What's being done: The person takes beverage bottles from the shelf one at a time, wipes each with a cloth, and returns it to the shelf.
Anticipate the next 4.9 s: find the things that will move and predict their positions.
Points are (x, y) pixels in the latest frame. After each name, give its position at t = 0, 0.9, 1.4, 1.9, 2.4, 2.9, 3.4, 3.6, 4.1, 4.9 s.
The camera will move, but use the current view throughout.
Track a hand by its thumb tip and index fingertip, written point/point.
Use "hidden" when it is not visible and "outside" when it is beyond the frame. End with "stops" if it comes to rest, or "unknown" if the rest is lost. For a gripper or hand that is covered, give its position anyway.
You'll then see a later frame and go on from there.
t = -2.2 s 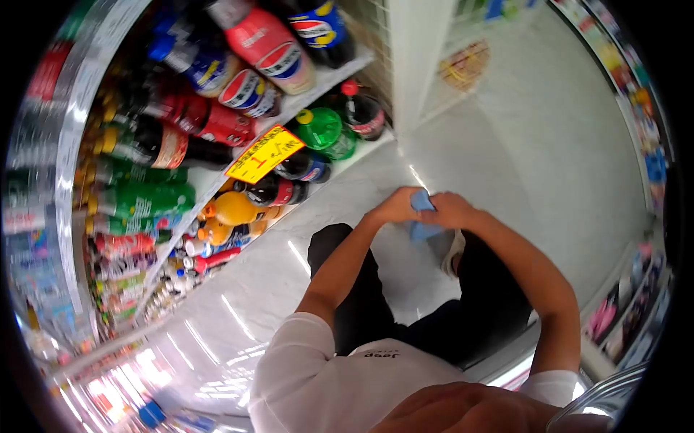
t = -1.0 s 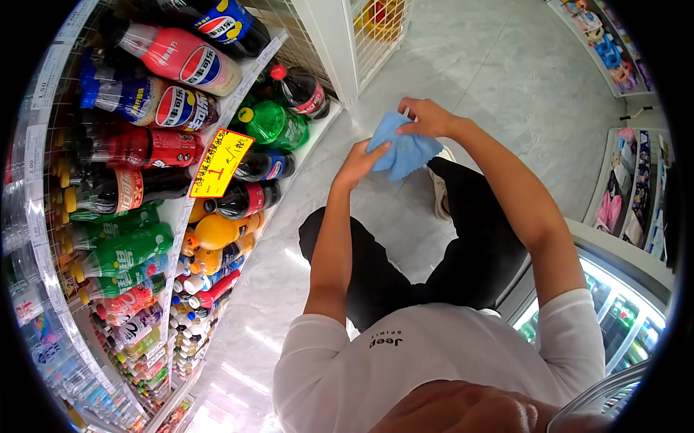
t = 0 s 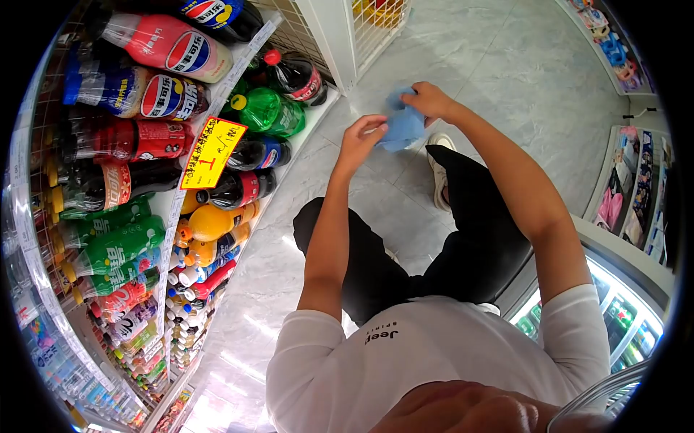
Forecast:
blue cleaning cloth: (402, 123) (384, 116) (379, 123) (367, 117) (361, 117) (362, 118) (370, 115) (373, 112) (369, 111) (362, 109)
left hand: (387, 131)/(384, 118) (384, 133)/(385, 110) (376, 125)/(381, 119) (366, 120)/(372, 116) (358, 119)/(367, 118) (357, 123)/(363, 122) (359, 122)/(337, 107) (356, 115)/(351, 108) (340, 108)/(346, 109) (332, 108)/(339, 102)
right hand: (402, 96)/(408, 99) (379, 89)/(378, 86) (375, 128)/(373, 109) (386, 118)/(378, 113) (386, 128)/(377, 124) (386, 127)/(376, 120) (384, 100)/(381, 95) (387, 92)/(386, 92) (390, 83)/(389, 85) (385, 83)/(388, 86)

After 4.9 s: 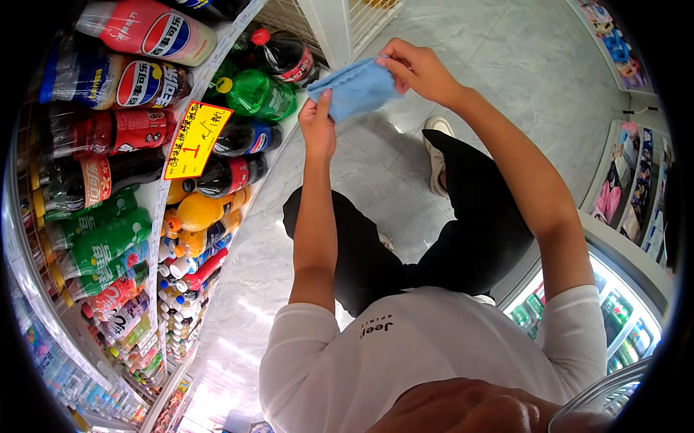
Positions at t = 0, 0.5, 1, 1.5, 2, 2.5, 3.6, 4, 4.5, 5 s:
blue cleaning cloth: (356, 90) (357, 103) (369, 87) (368, 105) (360, 109) (363, 108) (366, 88) (358, 95) stops
left hand: (323, 89)/(331, 83) (316, 87)/(335, 82) (351, 99)/(353, 87) (352, 102)/(354, 89) (342, 98)/(345, 84) (344, 100)/(346, 83) (338, 95)/(334, 92) (335, 94)/(330, 83) (346, 98)/(340, 80) (336, 93)/(338, 83)
right hand: (381, 63)/(385, 65) (378, 61)/(378, 65) (388, 47)/(388, 49) (395, 48)/(388, 70) (387, 50)/(373, 73) (378, 64)/(373, 91) (386, 75)/(385, 78) (383, 68)/(391, 80) (384, 69)/(381, 71) (382, 68)/(379, 74)

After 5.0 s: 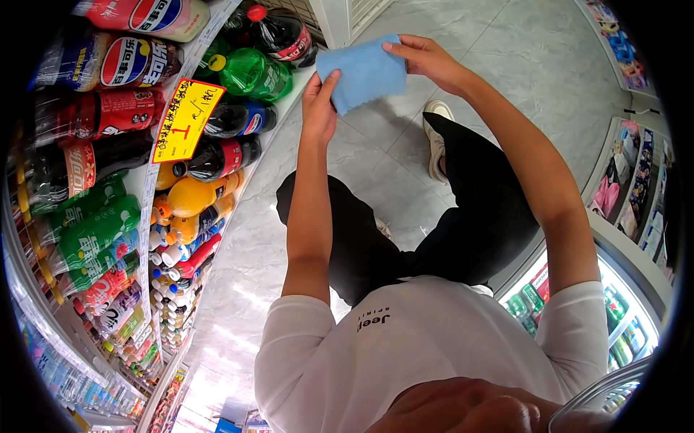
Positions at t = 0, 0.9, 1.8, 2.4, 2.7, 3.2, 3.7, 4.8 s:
blue cleaning cloth: (363, 74) (370, 90) (375, 93) (378, 91) (378, 89) (370, 77) (371, 82) (385, 64)
left hand: (335, 71)/(338, 61) (372, 103)/(367, 78) (357, 98)/(354, 86) (352, 92)/(349, 85) (351, 92)/(344, 82) (336, 80)/(342, 70) (342, 79)/(340, 67) (304, 84)/(283, 73)
right hand: (386, 46)/(382, 53) (385, 91)/(363, 73) (405, 91)/(404, 81) (407, 95)/(405, 83) (405, 87)/(403, 73) (382, 54)/(377, 52) (376, 53)/(365, 68) (381, 46)/(380, 56)

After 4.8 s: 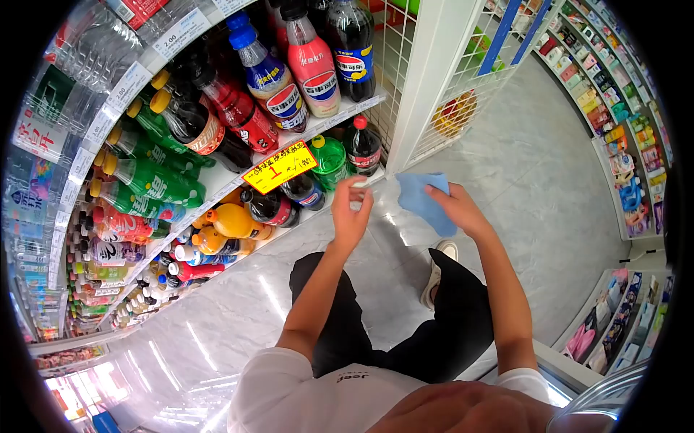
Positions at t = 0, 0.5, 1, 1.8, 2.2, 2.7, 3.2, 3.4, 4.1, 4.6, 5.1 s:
blue cleaning cloth: (426, 200) (443, 236) (447, 243) (451, 239) (465, 225) (457, 191) (402, 203) (400, 237) (441, 180) (399, 234) (414, 191)
dark Pepsi bottle with blue and yellow label: (352, 52) (352, 52) (359, 37) (385, 72) (374, 125) (422, 235) (411, 235) (387, 193) (422, 229) (394, 188) (412, 225)
left hand: (371, 191)/(363, 177) (386, 53)/(330, 3) (376, 43)/outside (405, 90)/(375, 45) (415, 153)/(363, 95) (399, 198)/(437, 207) (378, 190)/(411, 187) (359, 179)/(398, 178) (395, 192)/(431, 210) (372, 189)/(407, 188) (383, 187)/(419, 194)
right hand: (429, 188)/(425, 194) (466, 231)/(453, 227) (469, 236)/(454, 230) (475, 230)/(459, 227) (494, 215)/(479, 210) (464, 207)/(458, 193) (417, 235)/(399, 219) (414, 274)/(395, 263) (439, 188)/(433, 171) (415, 276)/(390, 260) (421, 217)/(414, 191)

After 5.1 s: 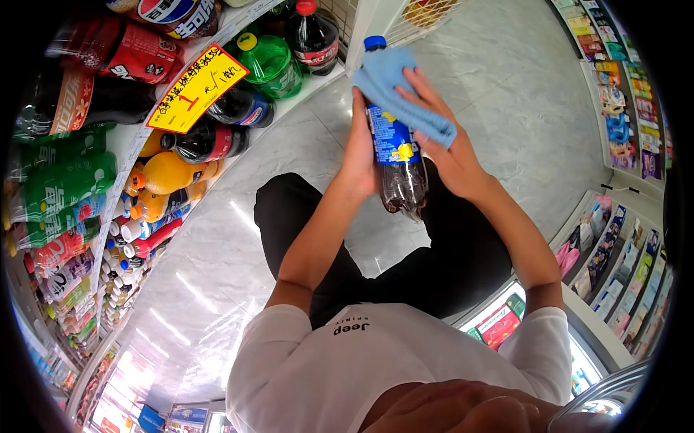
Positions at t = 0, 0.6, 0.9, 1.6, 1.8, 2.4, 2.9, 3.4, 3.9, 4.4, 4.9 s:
blue cleaning cloth: (401, 92) (373, 144) (373, 165) (426, 77) (390, 104) (381, 142) (401, 91) (422, 80) (422, 154) (423, 154) (452, 64)
dark Pepsi bottle with blue and yellow label: (394, 135) (355, 83) (342, 90) (405, 141) (391, 157) (356, 85) (402, 140) (407, 148) (359, 123) (351, 105) (409, 130)
left hand: (349, 89)/(403, 95) (325, 92)/(382, 85) (307, 95)/(370, 92) (374, 100)/(419, 118) (350, 101)/(389, 100) (322, 93)/(384, 86) (370, 101)/(404, 100) (387, 113)/(416, 126) (312, 99)/(360, 83) (369, 101)/(355, 83) (421, 155)/(412, 104)
right hand: (416, 132)/(402, 93) (400, 202)/(366, 178) (401, 220)/(365, 199) (439, 99)/(419, 64) (407, 153)/(383, 116) (404, 189)/(376, 155) (423, 118)/(404, 86) (447, 100)/(419, 68) (437, 159)/(413, 149) (451, 123)/(423, 128) (493, 79)/(457, 58)

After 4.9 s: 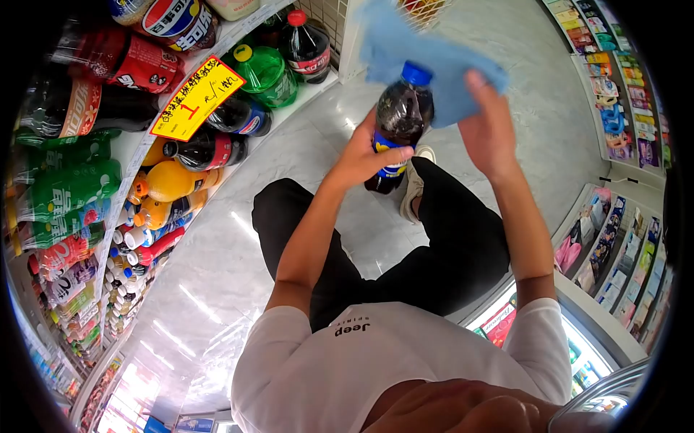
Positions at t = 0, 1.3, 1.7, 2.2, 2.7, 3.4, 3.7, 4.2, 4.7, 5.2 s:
blue cleaning cloth: (432, 63) (344, 210) (341, 224) (345, 226) stops
dark Pepsi bottle with blue and yellow label: (398, 130) (348, 7) outside outside outside outside hidden hidden outside outside
left hand: (410, 152)/(400, 105) (399, 16)/outside outside unknown
right hand: (470, 73)/(437, 57) (359, 221)/(368, 212) (358, 231)/(363, 222) (365, 229)/(365, 227) (367, 235)/(365, 232) (366, 237)/(365, 233) (364, 238)/(365, 234) (365, 236)/(365, 232) stops

